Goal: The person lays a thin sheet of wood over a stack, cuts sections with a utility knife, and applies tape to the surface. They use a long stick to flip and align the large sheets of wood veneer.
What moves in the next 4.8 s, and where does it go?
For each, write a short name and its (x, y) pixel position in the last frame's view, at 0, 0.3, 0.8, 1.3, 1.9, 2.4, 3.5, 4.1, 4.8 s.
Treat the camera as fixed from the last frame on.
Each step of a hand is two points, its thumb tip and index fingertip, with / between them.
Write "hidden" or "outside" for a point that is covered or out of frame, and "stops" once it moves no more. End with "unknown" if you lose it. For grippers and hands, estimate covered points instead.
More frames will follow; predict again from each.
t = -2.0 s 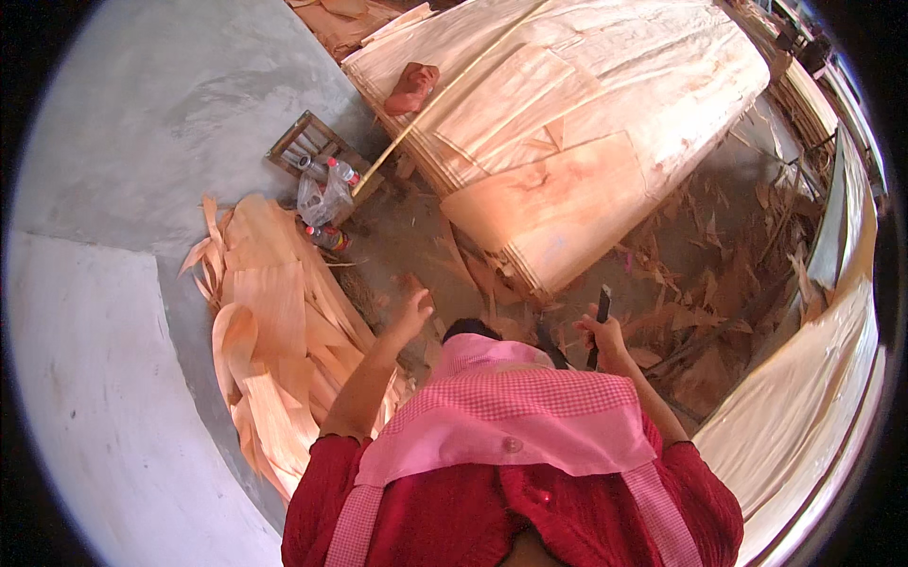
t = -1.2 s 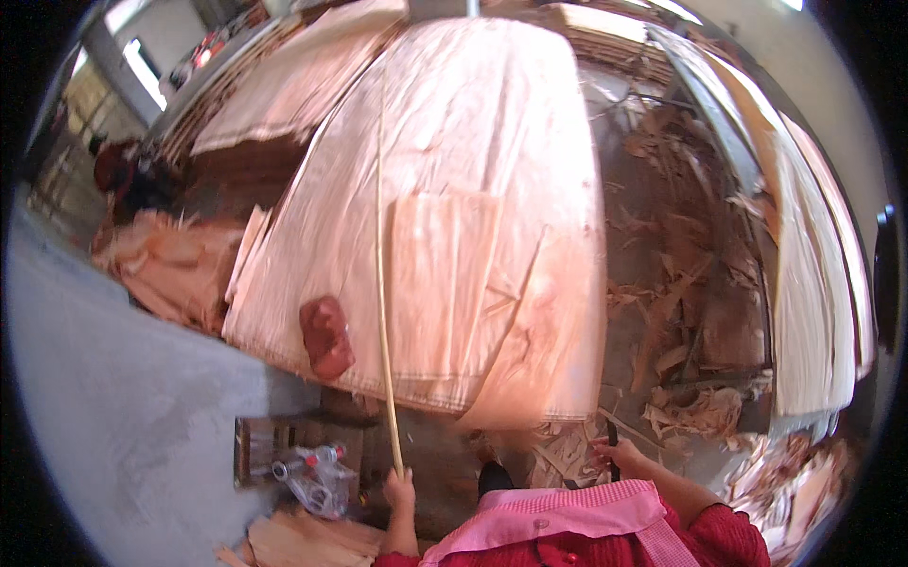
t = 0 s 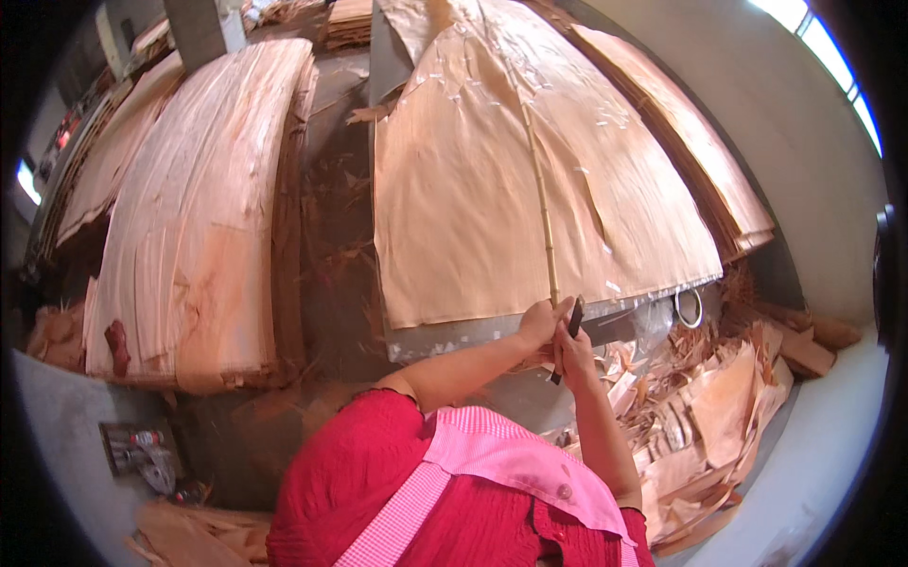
long bamboo stick: (536, 159) (571, 160) (631, 166) (655, 185) (682, 278) (686, 290) (693, 290) hidden hidden
black utility knife: (570, 332) (618, 331) (687, 319) (727, 333) (716, 335) (712, 320) (708, 316) (689, 262) (747, 252)
large taped wood veneer sheet: (532, 170) (532, 170) (549, 154) (603, 162) (572, 129) (597, 155) (610, 161) (621, 173) (659, 184)
left hand: (571, 303)/(559, 322) (443, 297)/(409, 282) (392, 276)/(384, 279) (638, 154)/(628, 123) (724, 178)/(735, 162) (695, 225)/(698, 218) (711, 246)/(722, 233) (596, 275)/(593, 264) (681, 305)/(677, 301)
right hand: (561, 322)/(553, 313) (611, 322)/(607, 323) (677, 326)/(673, 312) (719, 342)/(711, 332) (708, 343)/(703, 335) (709, 326)/(700, 316) (704, 319)/(699, 311) (688, 264)/(690, 252) (745, 248)/(739, 243)

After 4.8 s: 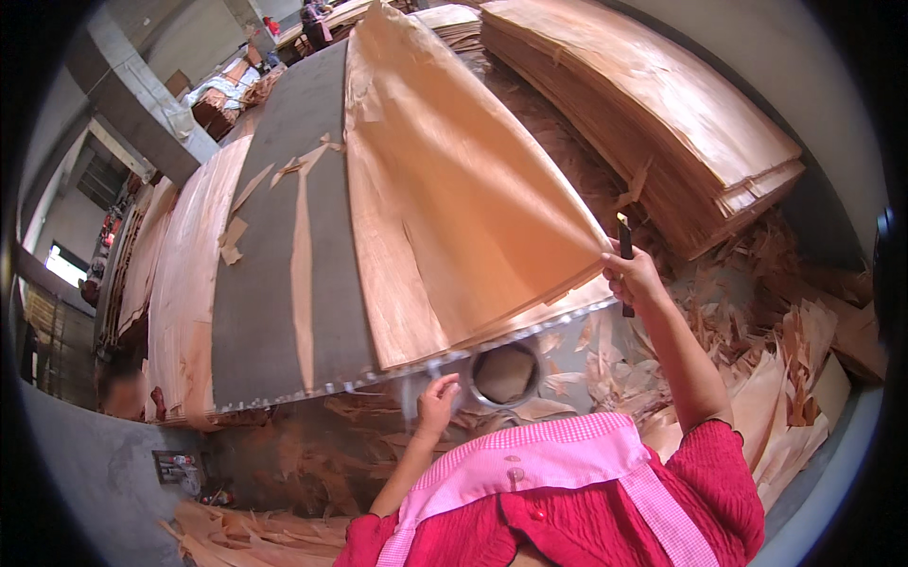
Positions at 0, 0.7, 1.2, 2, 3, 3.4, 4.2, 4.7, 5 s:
long bamboo stick: hidden hidden hidden hidden (781, 102) (768, 107) (756, 119) (787, 196) (795, 178)
black utility knife: (626, 258) (793, 208) (808, 169) (811, 146) (836, 182) (816, 174) (798, 152) (771, 165) (771, 174)
large taped wood veneer sheet: (454, 191) (681, 120) (727, 102) (744, 97) (756, 104) (756, 104) (751, 114) (723, 101) (722, 101)
left hand: (455, 383)/(455, 374) (589, 311)/(605, 304) (643, 220)/(633, 219) (709, 201)/(703, 203) (740, 211)/(734, 219) (777, 167)/(772, 165) (799, 193)/(788, 185) (795, 207)/(786, 196) (798, 185)/(794, 182)
right hand: (606, 255)/(607, 242) (788, 211)/(781, 205) (805, 172)/(800, 169) (807, 148)/(806, 146) (834, 179)/(834, 182) (816, 173)/(815, 174) (797, 152)/(794, 149) (773, 165)/(771, 166) (773, 173)/(770, 175)

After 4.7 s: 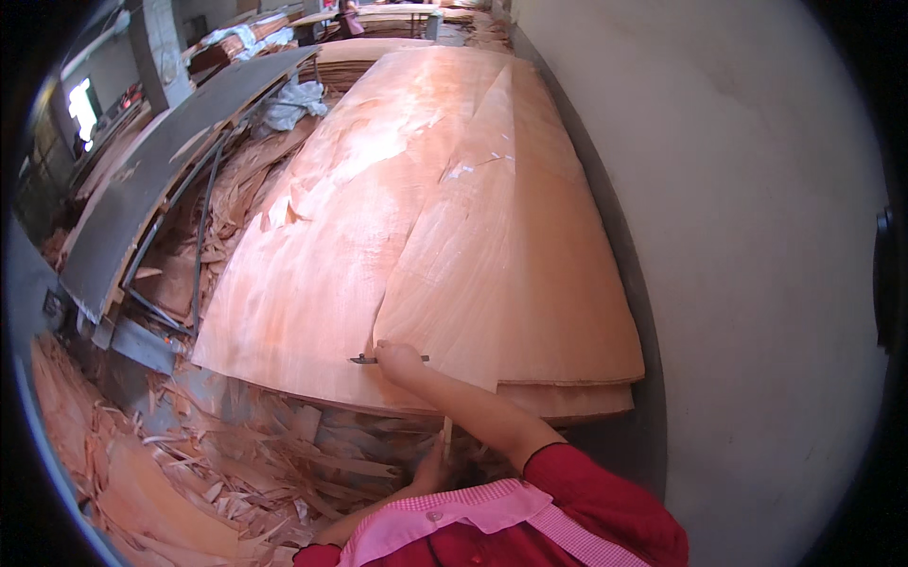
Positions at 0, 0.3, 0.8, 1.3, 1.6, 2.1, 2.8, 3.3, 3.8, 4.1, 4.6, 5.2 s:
long bamboo stick: (447, 430) (438, 422) (422, 408) (484, 461) (482, 487) (520, 427) hidden hidden hidden hidden hidden (545, 421)
black utility knife: (383, 359) (371, 372) (486, 348) (540, 369) (549, 419) (560, 362) (576, 365) (590, 383) (602, 371) (583, 363) (587, 360) (587, 374)
large taped wood veneer sheet: (411, 213) (393, 212) (351, 250) (359, 220) (370, 224) (397, 204) (372, 240) (388, 219) (390, 241) (384, 247) (389, 255) (384, 258)
left hand: (454, 458)/(444, 429) (462, 435)/(463, 421) (458, 405)/(476, 378) (239, 359)/(240, 356) (253, 375)/(244, 366) (272, 334)/(266, 329) (283, 339)/(279, 340) (288, 345)/(283, 347) (295, 333)/(293, 342) (283, 330)/(284, 336) (280, 322)/(276, 323) (285, 333)/(288, 343)
right hand: (385, 361)/(384, 360) (371, 372)/(372, 373) (463, 342)/(465, 359) (519, 378)/(520, 388) (524, 425)/(528, 428) (541, 368)/(545, 375) (561, 364)/(561, 377) (574, 382)/(575, 389) (584, 377)/(588, 382) (569, 364)/(570, 375) (575, 363)/(575, 373) (572, 373)/(571, 381)

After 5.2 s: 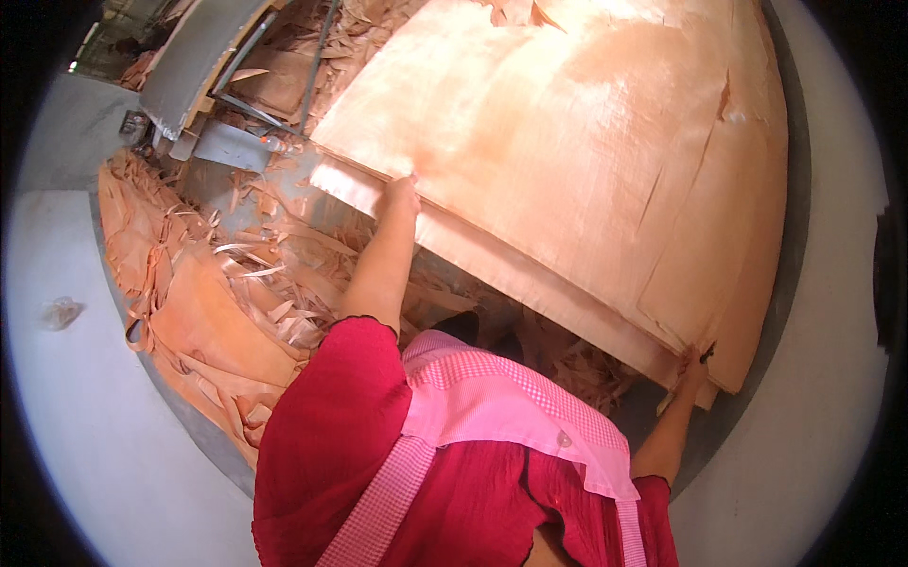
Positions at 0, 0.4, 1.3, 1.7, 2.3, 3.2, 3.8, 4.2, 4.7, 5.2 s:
long bamboo stick: (665, 403) hidden hidden hidden hidden (851, 318) (851, 318) (837, 274) (809, 317) (753, 425)
black utility knife: (705, 354) (709, 346) (704, 322) (704, 330) (691, 338) (752, 365) (742, 367) (674, 349) (635, 422) (580, 410)
large taped wood veneer sheet: (567, 120) (593, 66) (605, 72) (620, 80) (596, 112) (685, 162) (695, 141) (659, 116) (631, 103) (623, 111)
left hand: (412, 172)/(413, 183) (403, 181)/(399, 186) (390, 175)/(385, 174) (397, 170)/(392, 171) (391, 174)/(394, 175) (415, 187)/(418, 188) (419, 187)/(422, 187) (389, 164)/(397, 165) (386, 160)/(391, 160) (331, 127)/(342, 126)
right hand: (695, 343)/(689, 349) (701, 338)/(697, 342) (695, 319)/(689, 324) (696, 324)/(691, 330) (689, 328)/(698, 329) (750, 362)/(749, 369) (737, 364)/(739, 366) (670, 351)/(679, 351) (633, 413)/(642, 421) (574, 401)/(585, 406)

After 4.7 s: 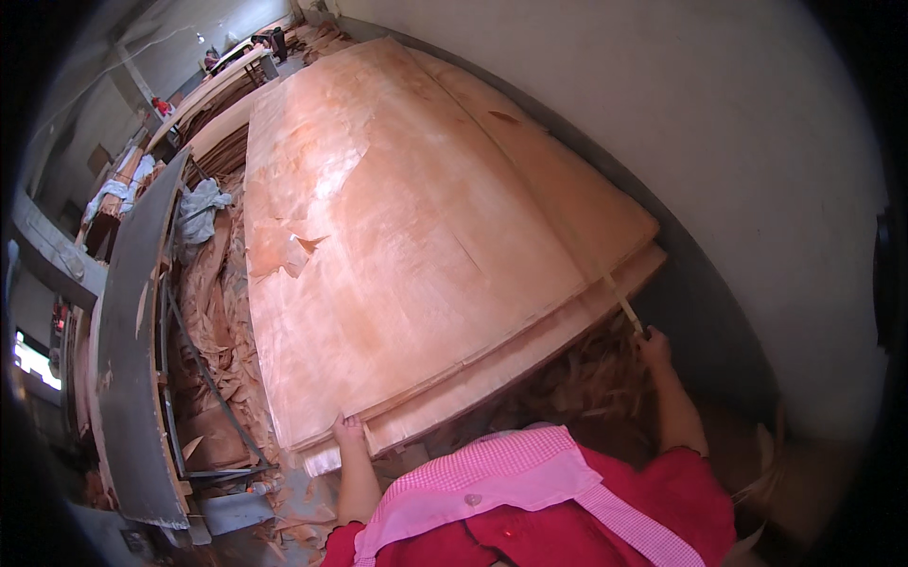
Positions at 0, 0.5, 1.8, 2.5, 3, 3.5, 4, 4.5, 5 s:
long bamboo stick: (528, 187) (533, 245) (272, 335) (353, 410) (337, 418) (293, 441) (338, 458) (255, 212) (255, 240)
black utility knife: (645, 335) (611, 380) (328, 362) (415, 351) (499, 370) (546, 323) (569, 300) (566, 299) (593, 282)
large taped wood veneer sheet: (411, 220) (409, 225) (397, 249) (447, 243) (433, 258) (424, 246) (411, 228) (408, 219) (400, 224)
left hand: (336, 410)/(340, 408) (284, 423)/(290, 416) (306, 386)/(306, 383) (362, 431)/(360, 429) (319, 401)/(331, 402) (287, 387)/(292, 389) (330, 412)/(330, 417) (342, 425)/(339, 420) (330, 421)/(326, 421)
right hand: (635, 335)/(650, 328) (598, 383)/(611, 375) (316, 376)/(330, 373) (408, 364)/(407, 364) (490, 381)/(483, 380) (536, 310)/(531, 321) (556, 291)/(558, 295) (555, 293)/(558, 295) (581, 269)/(583, 269)

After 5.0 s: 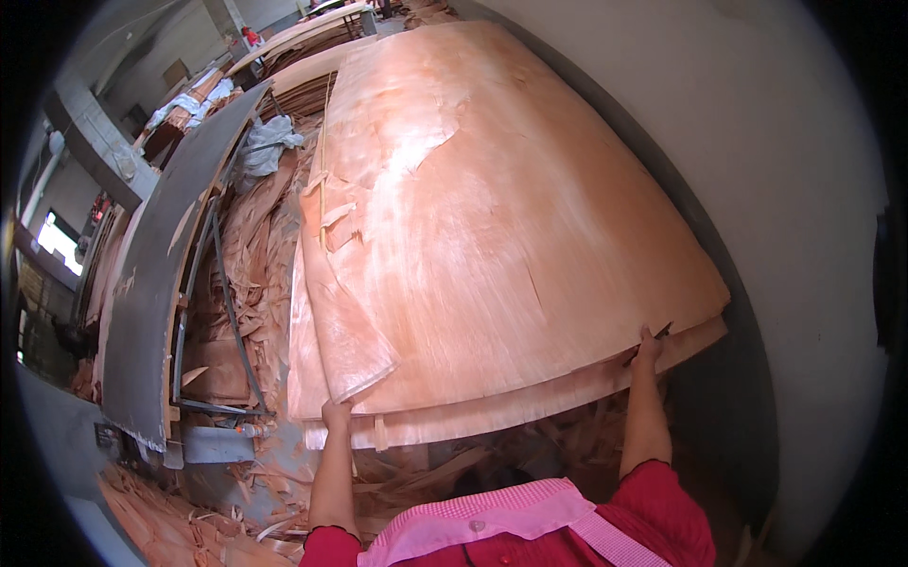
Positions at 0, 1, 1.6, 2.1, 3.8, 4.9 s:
long bamboo stick: (322, 198) (297, 282) (344, 302) (344, 302) (350, 468) (362, 451)
black utility knife: (653, 340) (665, 364) (506, 365) (345, 377) (639, 361) (629, 347)
large taped wood veneer sheet: (475, 220) (455, 234) (455, 234) (464, 225) (480, 220) (484, 220)
left hand: (348, 400)/(344, 399) (336, 456)/(331, 460) (336, 422)/(327, 423) (326, 395)/(326, 397) (361, 411)/(357, 411) (368, 406)/(364, 405)
right hand: (646, 323)/(647, 323) (671, 358)/(668, 357) (487, 361)/(489, 355) (337, 386)/(342, 386) (634, 349)/(640, 337) (624, 340)/(636, 325)

